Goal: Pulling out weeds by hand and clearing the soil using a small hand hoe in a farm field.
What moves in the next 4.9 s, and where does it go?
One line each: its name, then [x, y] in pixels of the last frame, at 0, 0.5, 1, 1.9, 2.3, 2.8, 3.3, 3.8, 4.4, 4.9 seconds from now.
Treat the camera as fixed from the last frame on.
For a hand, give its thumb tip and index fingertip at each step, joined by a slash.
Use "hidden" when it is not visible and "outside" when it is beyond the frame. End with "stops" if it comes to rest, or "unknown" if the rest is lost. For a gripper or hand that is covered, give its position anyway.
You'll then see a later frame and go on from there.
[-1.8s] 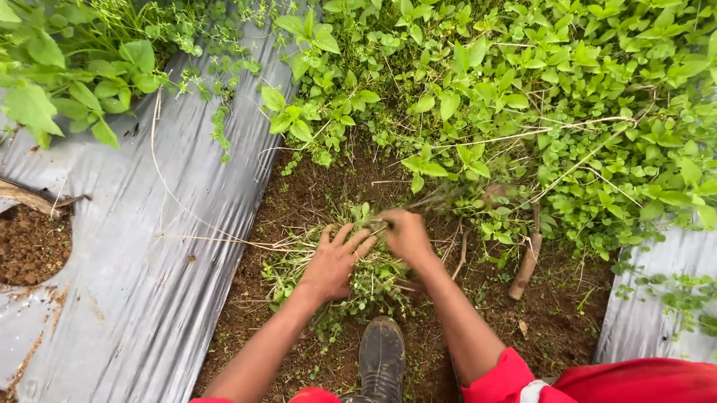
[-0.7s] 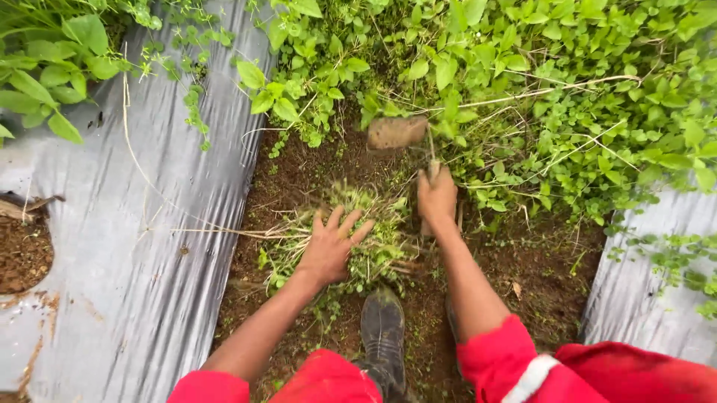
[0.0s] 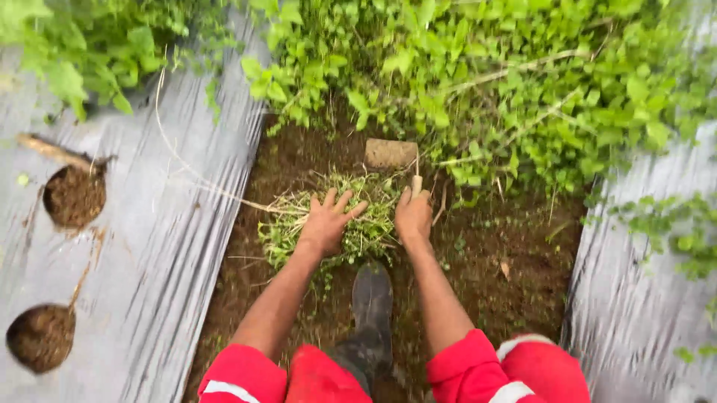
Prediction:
small hand hoe with wooden handle: [408, 170] [400, 251] [438, 205] [459, 233] [472, 261] [416, 200] [484, 248] [318, 165] [346, 262] [304, 231]
bundle of pulled weeds: [334, 222] [347, 290] [347, 290] [357, 302] [359, 303] [354, 306] [356, 299] [346, 302] [341, 327] [330, 323]
left hand: [327, 240]/[367, 204] [347, 319]/[374, 277] [347, 319]/[380, 279] [342, 319]/[393, 299] [342, 317]/[394, 299] [344, 316]/[394, 298] [351, 311]/[391, 294] [355, 323]/[385, 291] [338, 339]/[363, 301] [344, 348]/[347, 296]
right hand: [408, 194]/[409, 198] [401, 279]/[400, 287] [435, 229]/[432, 230] [447, 260]/[445, 263] [462, 293]/[451, 295] [402, 224]/[398, 218] [470, 258]/[471, 253] [322, 193]/[332, 193] [358, 288]/[359, 280] [327, 252]/[331, 260]

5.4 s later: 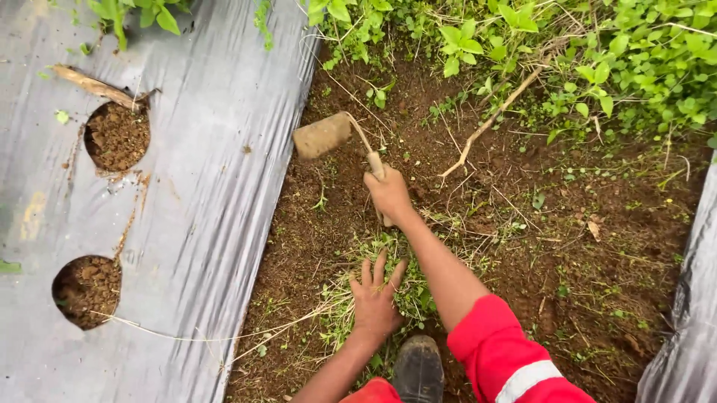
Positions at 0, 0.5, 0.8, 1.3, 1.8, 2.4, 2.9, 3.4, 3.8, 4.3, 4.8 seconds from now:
small hand hoe with wooden handle: [350, 146] [415, 136] [401, 158] [458, 276] [539, 274] [490, 296] [545, 261] [482, 334] [598, 309] [529, 386] [554, 330]
bundle of pulled weeds: [383, 293] [383, 291] [385, 292] [401, 298] [406, 345] [407, 350] [403, 344] [406, 356] [408, 376] stops
left hand: [400, 318]/[406, 259] [393, 315]/[406, 259] [397, 322]/[404, 264] [387, 330]/[420, 284] [397, 372]/[438, 328] [401, 374]/[440, 336] [401, 375]/[443, 337] [394, 379]/[443, 353] [391, 382]/[447, 373] [392, 396]/[445, 373] [393, 396]/[445, 372]
right hand: [366, 178]/[368, 186] [412, 171]/[409, 184] [409, 192]/[414, 195] [449, 327]/[455, 313] [521, 314]/[516, 308] [484, 335]/[484, 322] [526, 292]/[524, 286] [470, 382]/[473, 367] [589, 345]/[569, 343] outside [545, 361]/[525, 357]

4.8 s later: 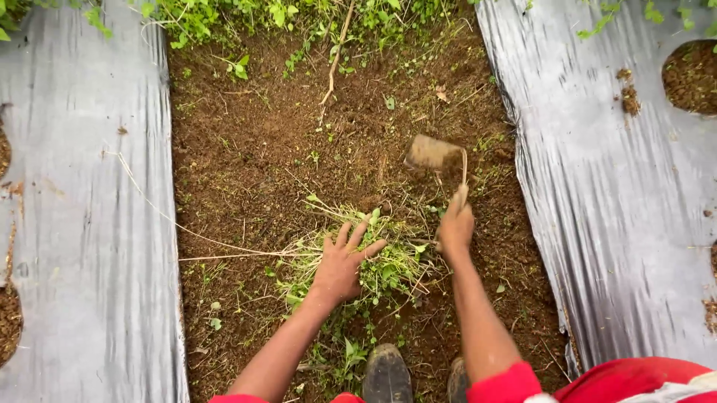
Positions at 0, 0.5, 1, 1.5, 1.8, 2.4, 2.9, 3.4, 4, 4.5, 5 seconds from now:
small hand hoe with wooden handle: [450, 171] [470, 154] [454, 171] [419, 185] [410, 194] [372, 171] [406, 260] [425, 317] [456, 293] [479, 257] [444, 342]
bundle of pulled weeds: [356, 260] [359, 262] [357, 263] [354, 262] [359, 267] [354, 261] [366, 313] [371, 385] [373, 381] [374, 381] [373, 399]
left hand: [352, 288]/[383, 242] [351, 286]/[384, 244] [355, 288]/[384, 243] [352, 285]/[385, 243] [347, 282]/[390, 253] [355, 292]/[391, 245] [356, 332]/[397, 295] outside/[415, 372] [373, 402]/[411, 368] [377, 400]/[414, 368] outside/[419, 387]
right hand: [456, 197]/[446, 209] [473, 183]/[463, 194] [458, 203]/[449, 211] [432, 204]/[422, 222] [434, 227]/[437, 240] [386, 197]/[392, 209] [413, 296]/[412, 304] [441, 348]/[433, 365] [457, 326]/[453, 330] [478, 278]/[471, 280] [452, 385]/[449, 396]

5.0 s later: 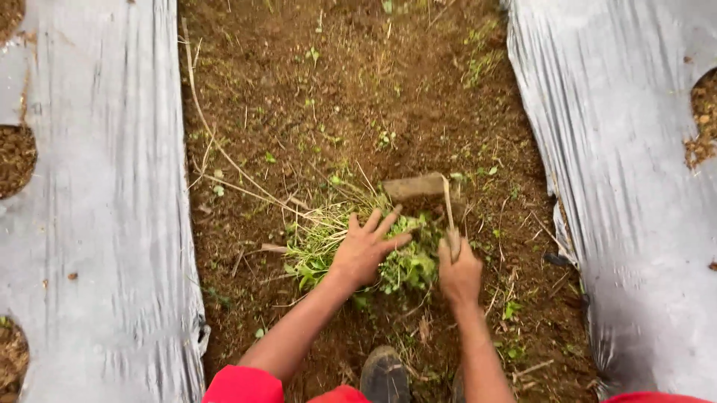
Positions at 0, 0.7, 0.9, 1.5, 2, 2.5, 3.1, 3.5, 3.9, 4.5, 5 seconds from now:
small hand hoe with wooden handle: [437, 201] [369, 225] [409, 225] [376, 170] [401, 194] [397, 225] [460, 177] [443, 257] [484, 212] [466, 276] [382, 241]
bundle of pulled weeds: [367, 246] [380, 288] [382, 294] [378, 294] [379, 297] [382, 297] [388, 291] [387, 319] [395, 335] [392, 343] [390, 343]
left hand: [363, 263]/[412, 235] [382, 301]/[416, 272] [384, 306]/[421, 281] [382, 309]/[423, 277] [389, 316]/[423, 284] [378, 315]/[424, 287] [373, 303]/[420, 277] [387, 337]/[426, 313] [389, 356]/[430, 323] [402, 357]/[430, 341] [394, 353]/[432, 339]
right hand: [444, 239]/[440, 254] [396, 242]/[401, 246] [432, 255]/[434, 247] [396, 192]/[394, 208] [425, 228]/[417, 236] [423, 256]/[422, 262] [463, 208]/[454, 223] [447, 301]/[440, 303] [491, 243]/[482, 256] [470, 316]/[466, 331] [401, 272]/[413, 277]

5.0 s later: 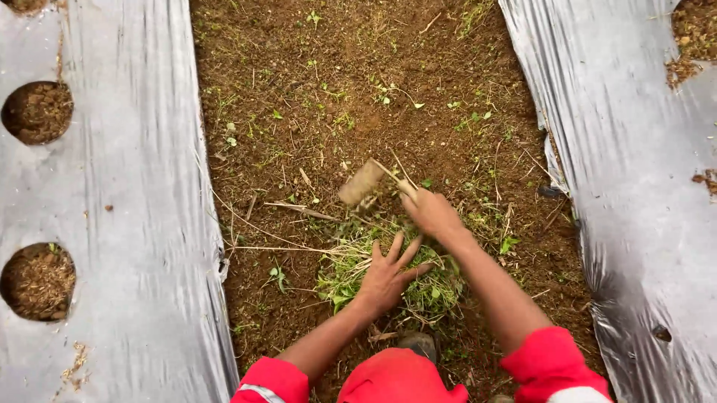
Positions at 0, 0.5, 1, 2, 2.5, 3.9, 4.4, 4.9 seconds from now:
small hand hoe with wooden handle: [381, 181] [392, 185] [329, 202] [356, 178] [420, 240] [415, 245] [422, 199] [443, 258]
bundle of pulled weeds: [392, 274] [390, 269] [387, 273] [398, 286] [415, 298] [414, 306] [407, 298] [413, 321]
left hand: [397, 283]/[431, 268] [399, 281]/[434, 269] [409, 288]/[433, 269] [405, 299]/[436, 268] [418, 327]/[445, 288] [419, 324]/[444, 289] [417, 319]/[434, 283] [399, 336]/[428, 296]
right hand: [399, 207]/[412, 215] [412, 221]/[428, 213] [354, 214]/[367, 221] [376, 190]/[384, 204] [460, 265]/[470, 256] [448, 256]/[457, 251] [447, 219]/[453, 235] [446, 298]/[453, 306]

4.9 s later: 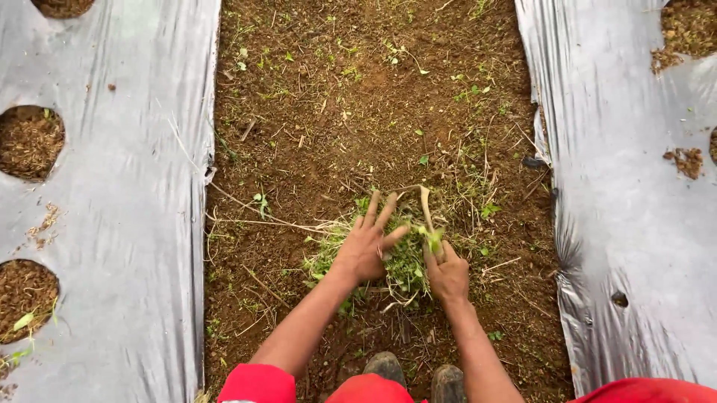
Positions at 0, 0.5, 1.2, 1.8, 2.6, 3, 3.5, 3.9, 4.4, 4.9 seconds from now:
small hand hoe with wooden handle: [426, 209] [429, 119] [481, 216] [468, 233] [450, 246] [468, 274] [524, 265] [549, 301] [585, 319] [517, 327]
bundle of pulled weeds: [387, 249] [397, 242] [402, 243] [400, 248] [398, 244] [400, 256] [432, 218] [435, 241] [471, 259] [421, 270]
left hand: [371, 261]/[405, 228] [385, 265]/[408, 215] [371, 255]/[404, 217] [375, 269]/[406, 229] [368, 250]/[405, 224] [366, 262]/[413, 238] [376, 220]/[450, 193] [387, 231]/[478, 213] [422, 251]/[505, 225] [375, 285]/[453, 245]
right hand: [422, 247]/[428, 259] [441, 144]/[450, 155] [465, 245]/[454, 255] [455, 251]/[450, 258] [433, 268]/[434, 263] [446, 292]/[449, 286] [496, 286]/[494, 283] [524, 325]/[513, 315] [550, 337]/[549, 338] [484, 343]/[483, 336]

